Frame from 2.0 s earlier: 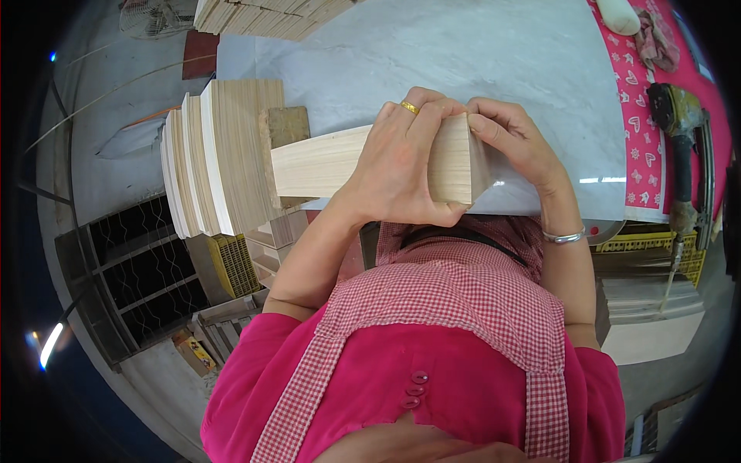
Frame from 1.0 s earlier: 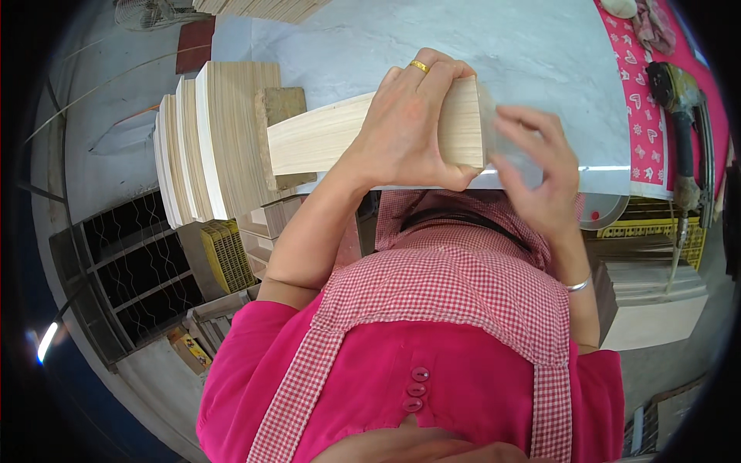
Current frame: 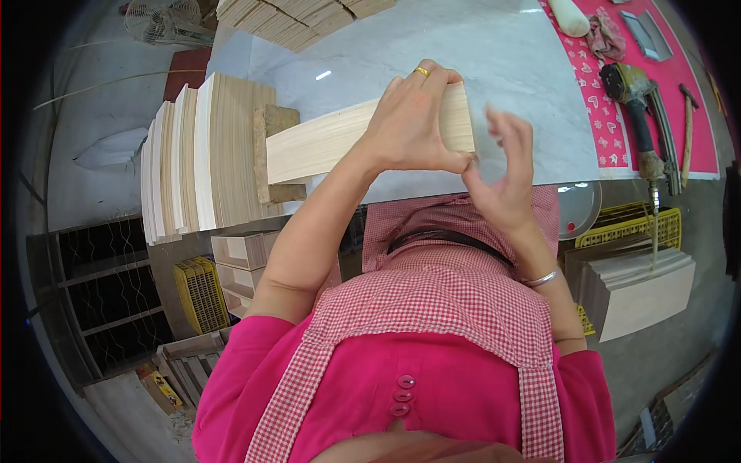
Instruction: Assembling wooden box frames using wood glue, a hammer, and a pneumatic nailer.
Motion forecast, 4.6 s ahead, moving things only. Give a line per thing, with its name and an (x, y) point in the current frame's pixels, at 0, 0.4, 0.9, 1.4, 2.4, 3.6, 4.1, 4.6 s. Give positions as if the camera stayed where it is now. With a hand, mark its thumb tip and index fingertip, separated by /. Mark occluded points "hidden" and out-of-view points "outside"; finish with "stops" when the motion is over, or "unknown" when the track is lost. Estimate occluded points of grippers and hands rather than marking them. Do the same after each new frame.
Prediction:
short wooden end panel: (470, 119) (472, 113) (442, 121) (443, 142) (444, 168) hidden (393, 173) (453, 65)
long wooden plank with attached end piece: (353, 134) (353, 137) (368, 131) (380, 114) (386, 109) (381, 118) (409, 133) (431, 144)
pneumatic nail gun: (636, 113) (636, 113) (636, 113) (649, 85) (560, 109) (536, 34) (651, 76) (640, 102)
left hand: (456, 152)/(454, 82) (455, 155)/(454, 83) (465, 150)/(456, 82) (473, 147)/(463, 78) (481, 149)/(467, 83) (486, 155)/(452, 93) (397, 113)/(372, 84) (426, 158)/(424, 141)
right hand: (467, 160)/(484, 115) (459, 168)/(468, 99) (635, 131)/(655, 119) (643, 113)/(657, 105) (568, 160)/(576, 113) (547, 73)/(542, 34) (650, 114)/(654, 84) (642, 127)/(652, 100)

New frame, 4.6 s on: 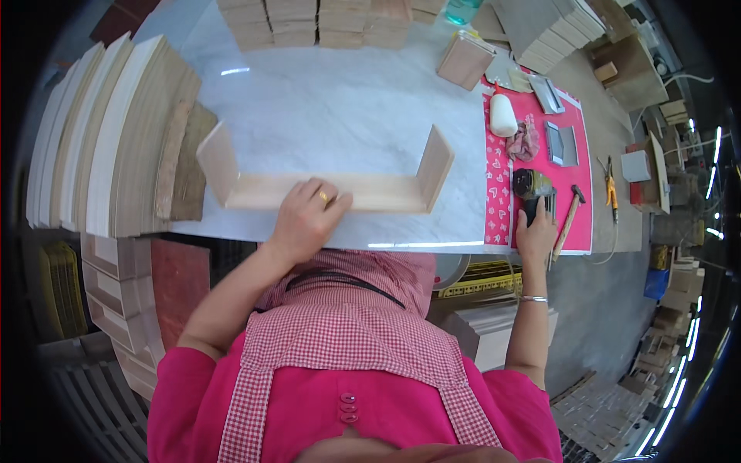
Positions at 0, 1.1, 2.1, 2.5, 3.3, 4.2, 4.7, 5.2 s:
short wooden end panel: (435, 168) hidden (393, 218) stops
long wooden plank with attached end piece: (336, 192) (328, 176) stops
white glue bottle with red nozzle: (501, 115) (378, 175) (309, 176) (313, 142) (511, 230) (504, 181) (461, 211) (313, 159)
left hand: (341, 213)/(345, 197) (389, 211)/(387, 173) (377, 213)/(366, 173) (375, 213)/(365, 172) (329, 209)/(328, 164) (328, 210)/(325, 165) (359, 216)/(352, 172) (381, 225)/(375, 179)
right hand: (527, 214)/(544, 196) (387, 185)/(426, 141) (309, 178)/(340, 140) (314, 135)/(342, 113) (534, 229)/(542, 203) (518, 174)/(532, 162) (486, 210)/(493, 183) (314, 150)/(345, 130)

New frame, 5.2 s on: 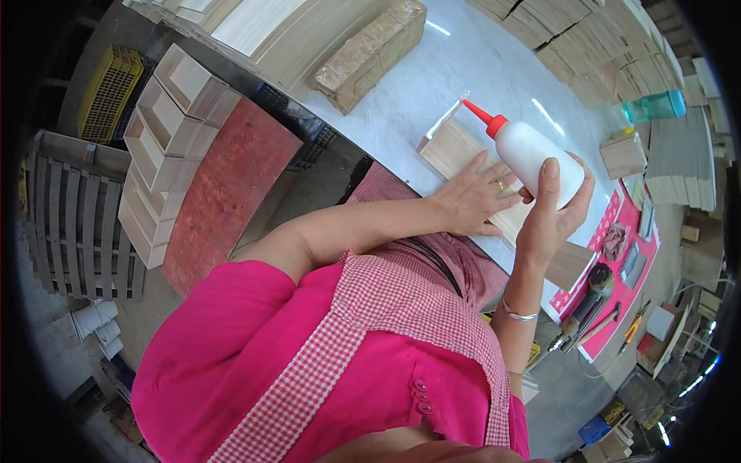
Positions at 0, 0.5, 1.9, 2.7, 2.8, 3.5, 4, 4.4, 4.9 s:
white glue bottle with red nozzle: (535, 159) (535, 149) (618, 213) stops
long pale wooden plank: hidden hidden hidden hidden hidden outside outside outside (486, 86)
left hand: (500, 235)/(520, 197) (500, 234)/(519, 196) (462, 217)/(493, 184) (468, 209)/(498, 178) (468, 212)/(497, 182) (487, 163)/(498, 115) (333, 16)/outside (336, 8)/outside (431, 47)/(446, 17)
right hand: (548, 156)/(563, 157) (547, 142)/(566, 146) (613, 242)/(614, 244) (508, 378)/(496, 402) (508, 379)/(496, 400) (611, 353)/(616, 355) (619, 287)/(629, 286) (620, 288)/(629, 285) (602, 247)/(651, 228)

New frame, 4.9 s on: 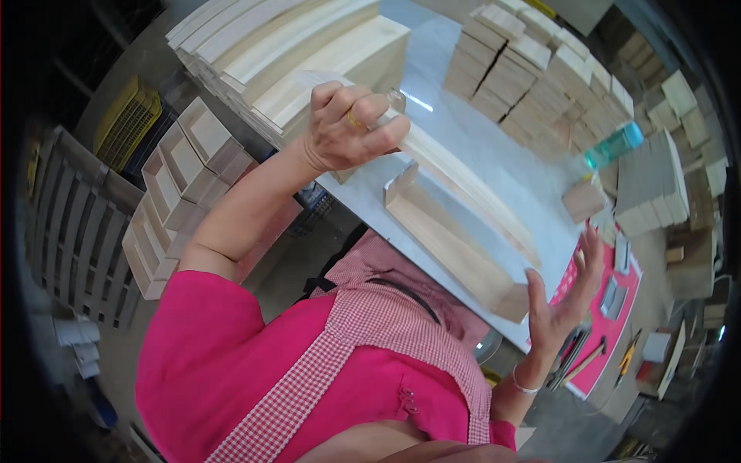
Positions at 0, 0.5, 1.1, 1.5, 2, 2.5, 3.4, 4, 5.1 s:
short wooden end panel: (511, 302) (511, 302) (511, 302) (511, 302) (511, 302) (511, 302) (504, 272) (503, 273) (517, 272)
long pale wooden plank: (434, 156) (464, 177) (486, 200) (492, 197) (454, 196) (470, 208) (467, 219) stops
left hand: (400, 132)/(406, 112) (417, 146)/(428, 145) (429, 161)/(438, 165) (438, 164)/(452, 164) (510, 303)/(556, 250) (498, 277)/(540, 233) (484, 287)/(521, 246) stops
right hand: (551, 268)/(590, 240) (533, 279)/(544, 257) (541, 286)/(560, 264) (548, 282)/(563, 264) (533, 290)/(544, 265) (512, 323)/(552, 293) (478, 290)/(512, 252) (477, 290)/(512, 253) (469, 310)/(508, 282)

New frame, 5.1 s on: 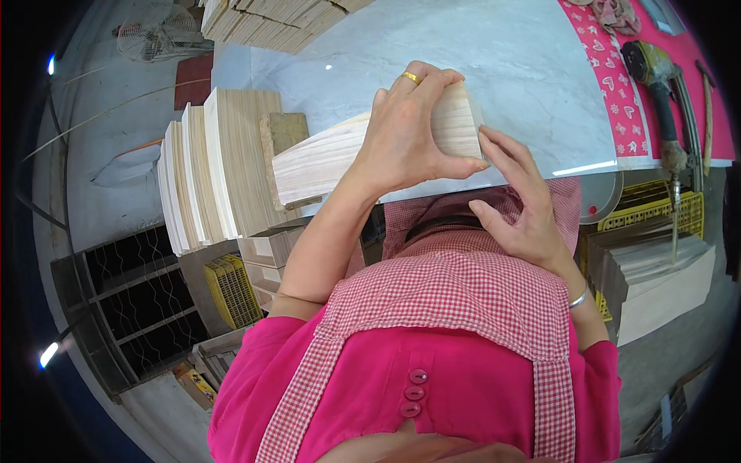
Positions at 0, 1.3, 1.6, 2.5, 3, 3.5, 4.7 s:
long wooden plank with attached end piece: hidden hidden (416, 180) (345, 189) (352, 186) stops
pneumatic nail gun: (656, 90) (656, 90) (671, 88) (574, 93) (519, 160) (527, 147) (471, 56)
long pale wooden plank: (353, 150) (347, 151) (358, 149) (369, 141) (373, 134) stops
left hand: (473, 165)/(456, 81) (466, 165)/(455, 86) (461, 153)/(450, 79) (487, 147)/(461, 69) (493, 156)/(471, 75) (493, 154)/(471, 75) (497, 157)/(463, 95)
right hand: (483, 205)/(483, 136) (610, 6)/(621, 12) (640, 72)/(664, 74) (624, 131)/(641, 98) (591, 191)/(612, 125) (603, 187)/(607, 120) (560, 84)/(562, 29)

